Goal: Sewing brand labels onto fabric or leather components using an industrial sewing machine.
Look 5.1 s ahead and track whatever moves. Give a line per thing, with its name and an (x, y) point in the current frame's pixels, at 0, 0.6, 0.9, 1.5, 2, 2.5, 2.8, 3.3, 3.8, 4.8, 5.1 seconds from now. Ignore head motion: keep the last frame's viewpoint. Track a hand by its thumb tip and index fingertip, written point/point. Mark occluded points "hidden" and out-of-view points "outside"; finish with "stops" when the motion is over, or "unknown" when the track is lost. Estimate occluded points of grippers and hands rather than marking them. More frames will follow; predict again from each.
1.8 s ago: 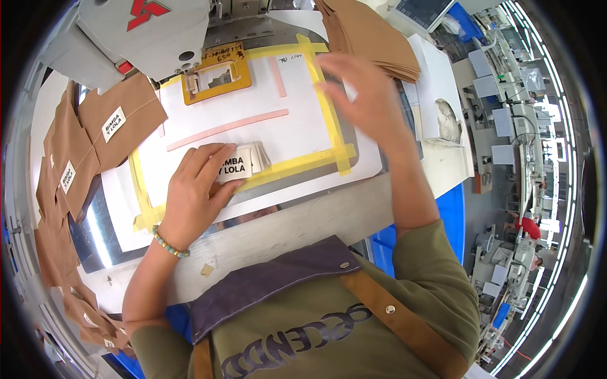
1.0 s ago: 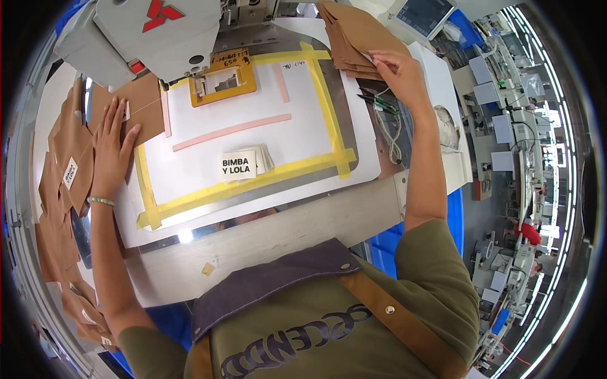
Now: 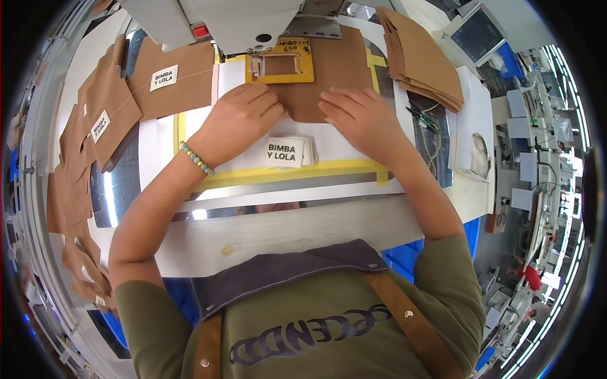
brown fabric panel: (318, 76) (276, 82) (271, 84) (278, 88) stops
white BIMBA Y LOLA label: (284, 153) (284, 153) (284, 153) (284, 153) (284, 153) (284, 153) (284, 153) (283, 151) (287, 147) (277, 70) (277, 68)
left hand: (263, 118)/(272, 110) (230, 140)/(236, 106) (231, 146)/(234, 107) (225, 142)/(227, 105) (224, 143)/(229, 110) (206, 262)/(199, 262) outside unknown
right hand: (332, 123)/(324, 109) (319, 128)/(318, 87) (315, 131)/(313, 88) (339, 130)/(336, 92) (336, 137)/(332, 101) (336, 139)/(329, 108) (336, 136)/(328, 107) (287, 169)/(289, 139) (292, 164)/(291, 128) (285, 77)/(285, 60) (296, 98)/(292, 80)

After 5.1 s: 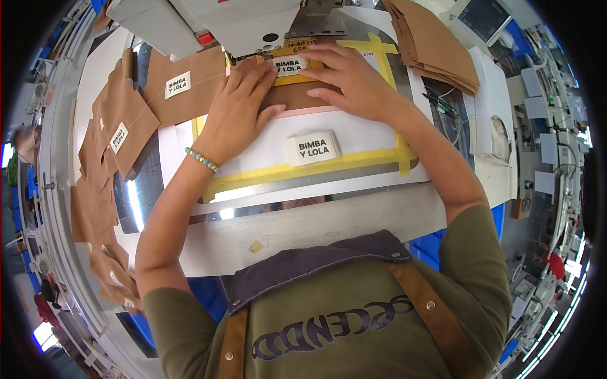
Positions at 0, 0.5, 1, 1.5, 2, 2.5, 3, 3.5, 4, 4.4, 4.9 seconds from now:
white BIMBA Y LOLA label: (288, 65) (289, 66) (281, 69) (281, 67) (279, 65) (271, 67) (259, 71) stops
left hand: (276, 107)/(275, 69) (275, 105)/(275, 76) (260, 103)/(264, 69) (260, 100)/(261, 66) (257, 106)/(258, 70) (236, 111)/(237, 80) (253, 101)/(257, 68) (261, 98)/(267, 74) (263, 97)/(270, 75) (263, 96)/(271, 74) (248, 88)/(245, 59)
right hand: (311, 93)/(305, 75) (311, 86)/(308, 71) (309, 77)/(281, 73) (306, 77)/(281, 74) (310, 74)/(283, 70) (298, 64)/(281, 59) (386, 25)/(378, 17) (387, 27)/(379, 19) (385, 28)/(378, 21) (384, 29)/(377, 22) (377, 34)/(369, 26)

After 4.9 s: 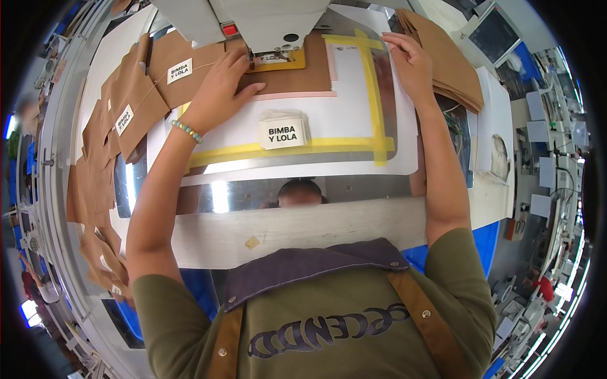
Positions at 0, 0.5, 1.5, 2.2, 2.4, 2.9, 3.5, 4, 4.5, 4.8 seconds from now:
brown fabric panel with label: (182, 70) (182, 70) (128, 99) (116, 116) (124, 110) (116, 123) (113, 119) stops
brown fabric panel: (283, 73) (278, 73) (185, 86) (184, 89) (184, 89) (184, 89) (177, 76) stops
brown fabric panel: hidden hidden hidden hidden hidden (449, 59) (449, 59) (439, 49) (445, 51) (379, 69)
white BIMBA Y LOLA label: (272, 56) (272, 56) (272, 56) (272, 56) (272, 56) (272, 56) (178, 74) (172, 78) stops
left hand: (258, 85)/(259, 57) (226, 97)/(230, 64) (146, 125)/(146, 113) (90, 131)/(85, 120) (107, 143)/(102, 129) (99, 117)/(91, 107) (159, 82)/(153, 70) (276, 112)/(281, 100) (298, 119)/(307, 106) (324, 120)/(338, 102)
right hand: (389, 46)/(382, 37) (325, 95)/(325, 74) (508, 341)/(491, 353) (519, 306)/(511, 312) (499, 266)/(492, 270) (463, 99)/(460, 86) (439, 82)/(436, 72) (443, 71)/(441, 67) (424, 65)/(420, 55) (347, 118)/(338, 108)

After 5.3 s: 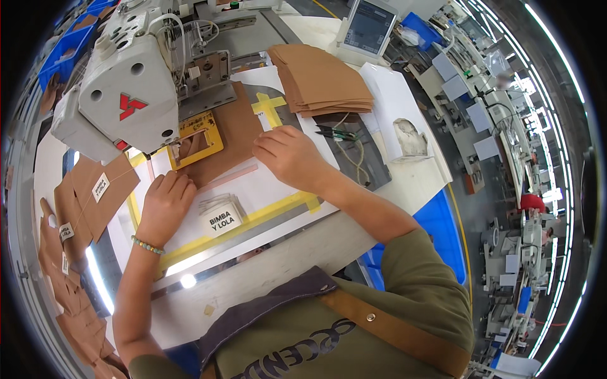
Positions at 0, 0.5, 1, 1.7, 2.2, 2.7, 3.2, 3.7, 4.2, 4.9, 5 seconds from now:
brown fabric panel: (220, 138) (200, 160) stops
white BIMBA Y LOLA label: (222, 221) (222, 221) (222, 221) (222, 221) (222, 221) (222, 221) (222, 221) (222, 215) (217, 216) (213, 211) (216, 197)
left hand: (185, 196)/(187, 190) (164, 209)/(168, 191) (180, 223)/(172, 200) (181, 227)/(173, 191) (177, 229)/(170, 197) (169, 224)/(162, 197) (177, 227)/(172, 196) (219, 235)/(211, 202) (216, 232)/(208, 198) (202, 230)/(198, 193) (202, 230)/(200, 192)
right hand: (266, 160)/(258, 152) (263, 160)/(253, 151) (261, 190)/(249, 163) (262, 182)/(250, 151) (259, 190)/(246, 162) (277, 152)/(275, 133) (299, 146)/(294, 135) (237, 230)/(224, 198) (223, 220)/(213, 195) (215, 195)/(215, 195) (215, 185)/(213, 186)

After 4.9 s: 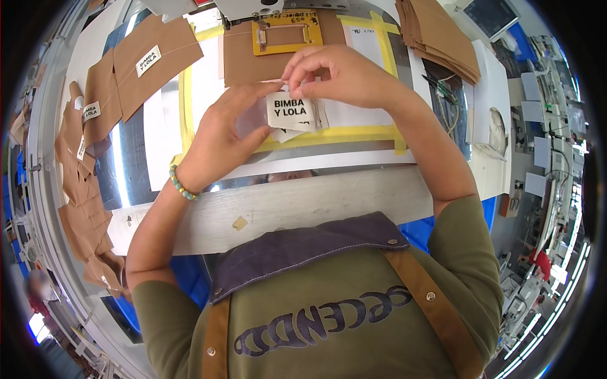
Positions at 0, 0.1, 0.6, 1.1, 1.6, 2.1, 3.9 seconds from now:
white BIMBA Y LOLA label: (290, 109) (301, 95) (291, 97) (290, 31) (288, 34) (286, 34) hidden
left hand: (265, 129)/(277, 85) (264, 128)/(279, 84) (264, 103)/(267, 92) (238, 80)/(245, 71) (266, 70)/(275, 42) (263, 70)/(269, 43) (235, 68)/(238, 40)
right hand: (295, 94)/(293, 94) (299, 82)/(296, 83) (286, 82)/(282, 79) (294, 22)/(293, 22) (287, 28)/(287, 25) (314, 40)/(305, 37) (295, 38)/(273, 33)

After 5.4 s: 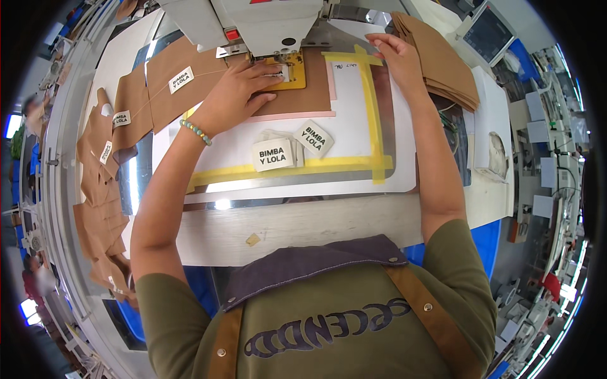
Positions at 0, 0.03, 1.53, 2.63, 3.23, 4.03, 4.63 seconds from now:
brown fabric panel: (181, 81) (181, 81) (181, 81) (140, 87) (138, 92) stops
brown fabric panel: (286, 92) (286, 92) (275, 79) (194, 84) stops
brown fabric panel: hidden hidden (437, 55) (437, 55) (432, 46) (308, 82) (299, 88)
left hand: (267, 95)/(277, 79) (267, 95)/(277, 79) (232, 94)/(235, 62) (136, 120)/(145, 101) (224, 111)/(233, 96) (260, 108)/(268, 102) (247, 134)/(254, 102)
right hand: (376, 41)/(366, 37) (376, 41)/(366, 37) (316, 97)/(320, 72) (426, 75)/(426, 67) (438, 61)/(436, 53) (360, 109)/(356, 102) (354, 131)/(349, 99)

